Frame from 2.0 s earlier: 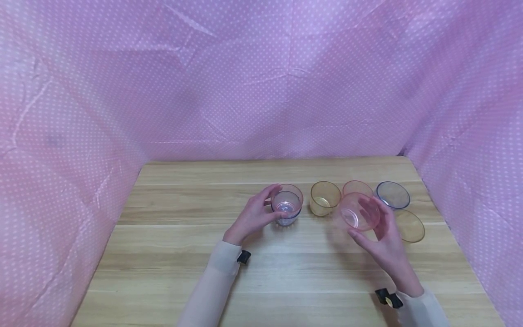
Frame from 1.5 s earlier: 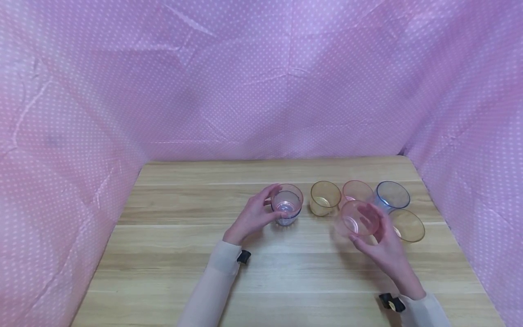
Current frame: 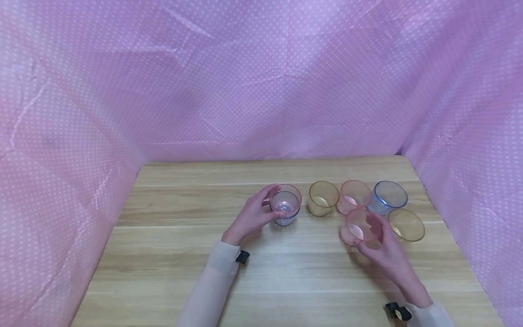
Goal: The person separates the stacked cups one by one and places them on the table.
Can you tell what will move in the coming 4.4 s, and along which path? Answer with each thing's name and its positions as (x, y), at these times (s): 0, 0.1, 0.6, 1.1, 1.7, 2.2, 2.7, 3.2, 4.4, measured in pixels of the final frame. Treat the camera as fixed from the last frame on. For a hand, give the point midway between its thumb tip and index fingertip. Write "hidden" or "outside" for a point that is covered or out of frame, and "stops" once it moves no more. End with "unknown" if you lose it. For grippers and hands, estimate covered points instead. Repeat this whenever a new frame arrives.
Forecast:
right hand: (363, 231) (364, 231) (368, 230) (371, 222) (362, 213) (330, 206) (299, 204) (290, 200) (284, 201)

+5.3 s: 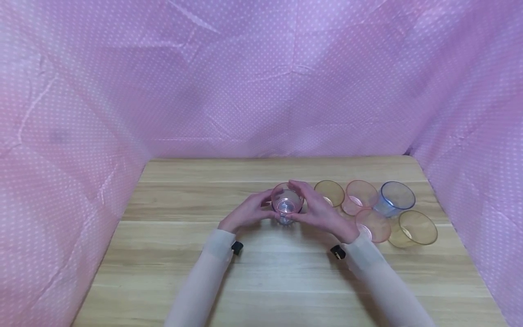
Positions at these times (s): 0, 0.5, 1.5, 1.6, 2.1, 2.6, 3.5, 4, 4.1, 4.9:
pink translucent cup: (287, 200) (287, 200) (290, 198) (291, 198) (296, 198) (308, 201) (321, 209) (324, 214) (325, 215) (327, 222)
right hand: (287, 200) (286, 200) (290, 199) (291, 199) (297, 199) (308, 203) (321, 210) (324, 215) (324, 216) (327, 222)

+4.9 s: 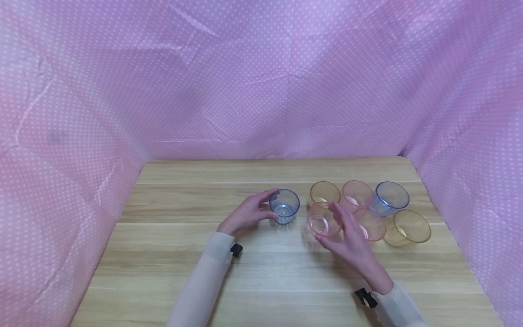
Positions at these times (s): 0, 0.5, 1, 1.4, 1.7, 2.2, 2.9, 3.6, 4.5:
blue translucent cup: (284, 207) (284, 207) (284, 206) (284, 206) (284, 206) (285, 207) (285, 206) (284, 206) (290, 197)
right hand: (324, 221) (326, 227) (326, 229) (327, 229) (328, 229) (329, 226) (329, 222) (335, 204) (338, 198)

